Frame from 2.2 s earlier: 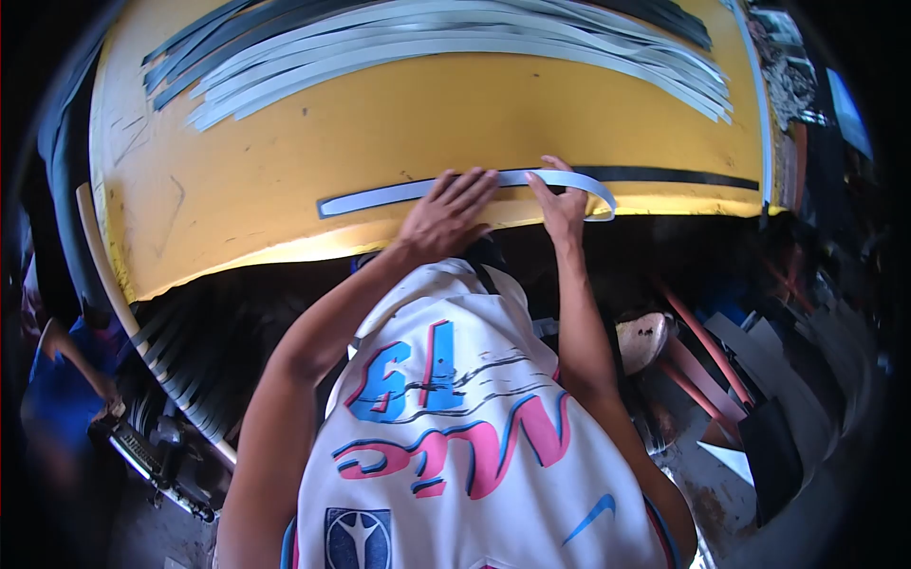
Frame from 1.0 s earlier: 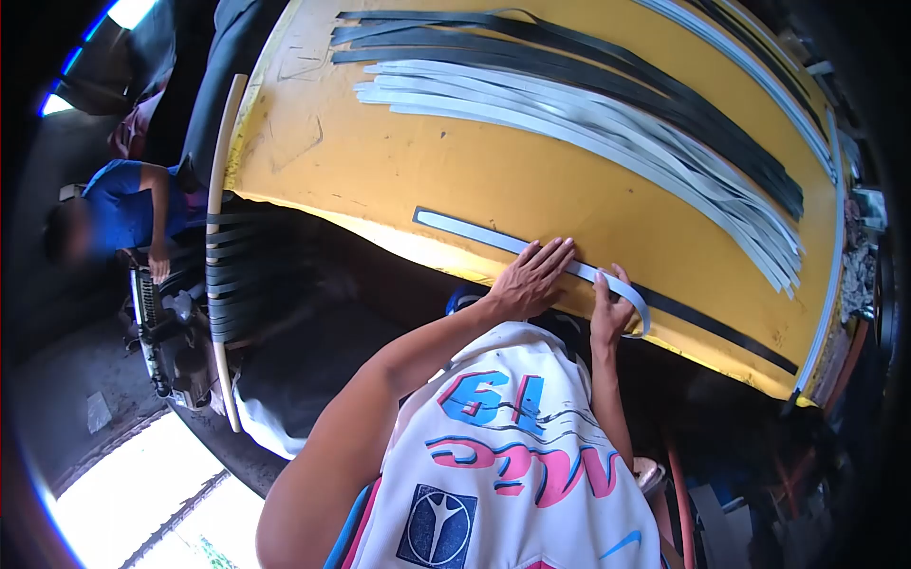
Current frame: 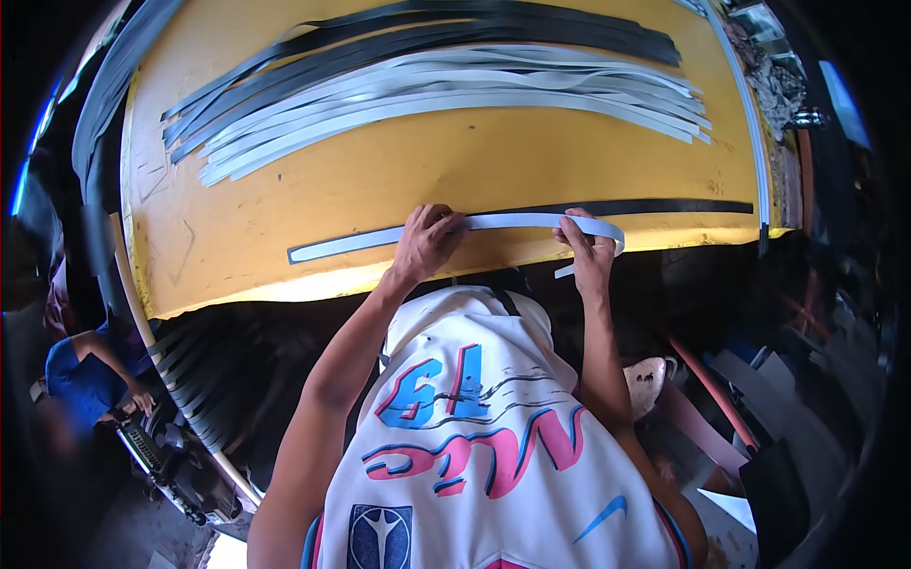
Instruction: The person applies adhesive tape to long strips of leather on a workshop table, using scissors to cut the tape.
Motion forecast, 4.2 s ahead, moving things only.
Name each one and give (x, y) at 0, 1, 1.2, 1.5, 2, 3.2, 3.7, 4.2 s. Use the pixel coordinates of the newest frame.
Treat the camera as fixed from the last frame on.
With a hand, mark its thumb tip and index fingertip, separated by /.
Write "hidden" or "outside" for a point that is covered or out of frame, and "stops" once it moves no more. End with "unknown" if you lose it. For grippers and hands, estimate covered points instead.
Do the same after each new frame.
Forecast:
long white tape strip: (495, 220) (513, 216) (515, 216) (516, 216) (520, 215) (514, 216) (519, 216) (526, 215)
left hand: (462, 234)/(462, 218) (463, 232)/(464, 217) (462, 232)/(464, 218) (462, 232)/(464, 218) (464, 232)/(465, 218) (462, 232)/(462, 218) (511, 251)/(507, 207) (392, 264)/(372, 227)
right hand: (567, 221)/(566, 213) (558, 213)/(563, 208) (557, 212)/(563, 208) (555, 213)/(562, 208) stops

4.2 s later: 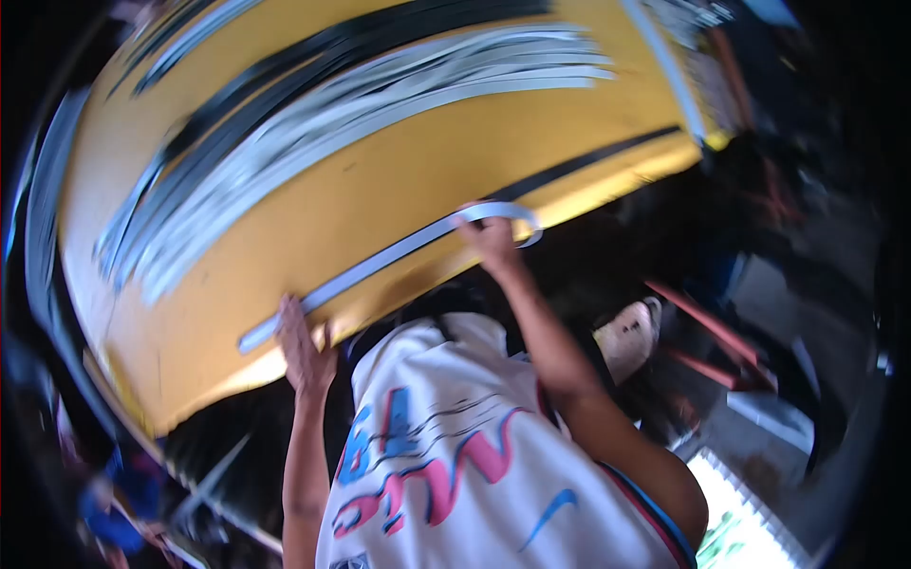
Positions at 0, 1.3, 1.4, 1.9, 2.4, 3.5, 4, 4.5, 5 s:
long white tape strip: (433, 232) (516, 207) (526, 199) (487, 207) (479, 209) (483, 206) stops
right hand: (456, 220)/(461, 214) (584, 186)/(585, 178) (602, 175)/(608, 162) (600, 171)/(601, 163) (593, 174)/(594, 165) (587, 164)/(589, 158) (582, 165)/(585, 158) stops

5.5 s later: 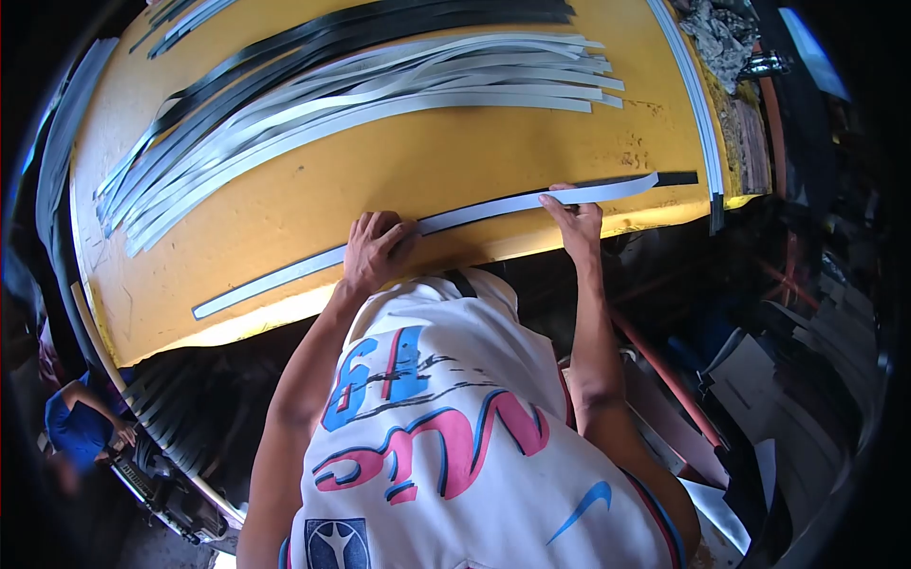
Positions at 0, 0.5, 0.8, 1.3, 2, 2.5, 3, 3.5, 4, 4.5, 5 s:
long white tape strip: (428, 225) (432, 224) (434, 223) (438, 223) (445, 221) (454, 222) (442, 221) (411, 231) (415, 231) (457, 217) (512, 205)
left hand: (413, 240)/(411, 226) (414, 240)/(413, 225) (414, 240)/(412, 225) (414, 241)/(425, 219) (483, 228)/(487, 206) (497, 218)/(496, 202) (512, 239)/(522, 197) (372, 283)/(361, 242) (446, 268)/(441, 217) (521, 245)/(514, 196) (520, 242)/(514, 196)
right hand: (544, 198)/(550, 191) (542, 198)/(548, 190) (541, 197)/(549, 190) (541, 196)/(550, 190) (541, 196)/(550, 190) (540, 196)/(549, 191) (537, 197)/(550, 189) (537, 198)/(550, 192) (537, 196)/(549, 190) (584, 187)/(578, 181) (659, 189)/(663, 175)

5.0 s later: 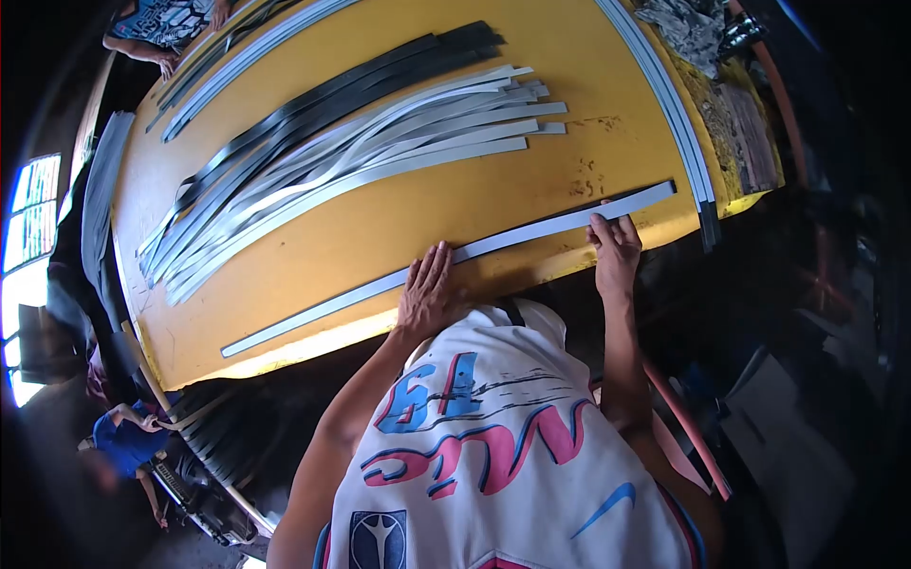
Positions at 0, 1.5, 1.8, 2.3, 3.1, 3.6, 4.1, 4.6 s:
left hand: (462, 292)/(448, 251) (480, 256)/(478, 242) (480, 256)/(478, 243) (490, 257)/(491, 238) (496, 251)/(496, 234) (502, 248)/(499, 234) stops
right hand: (596, 219)/(604, 202) (590, 219)/(597, 208) (591, 220)/(598, 208) (589, 219)/(597, 208) (575, 222)/(583, 213) stops

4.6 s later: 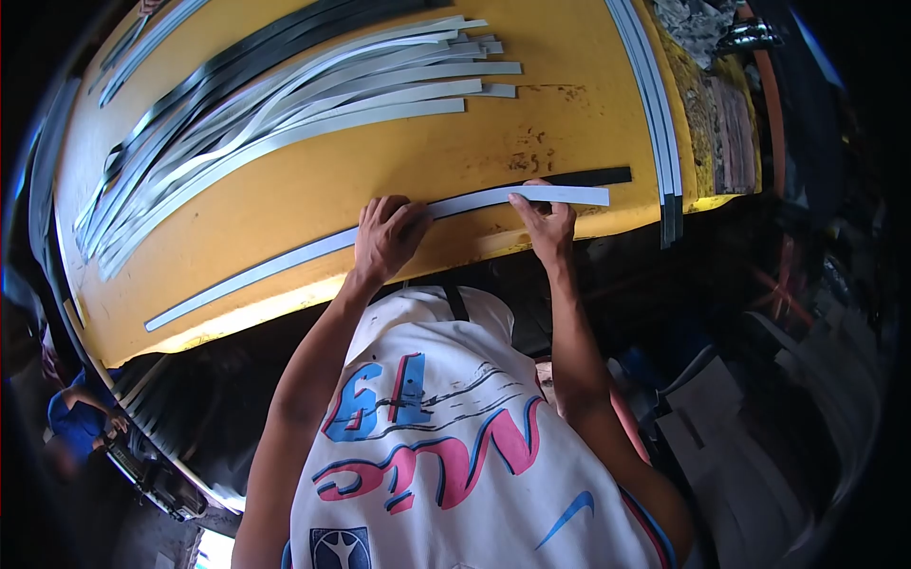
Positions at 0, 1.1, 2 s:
long white tape strip: (356, 236) (325, 245) (367, 231)
left hand: (426, 223)/(420, 208) (432, 238)/(443, 218) (433, 237)/(460, 209)
right hand: (515, 196)/(524, 189) (539, 191)/(547, 184) (548, 186)/(556, 179)

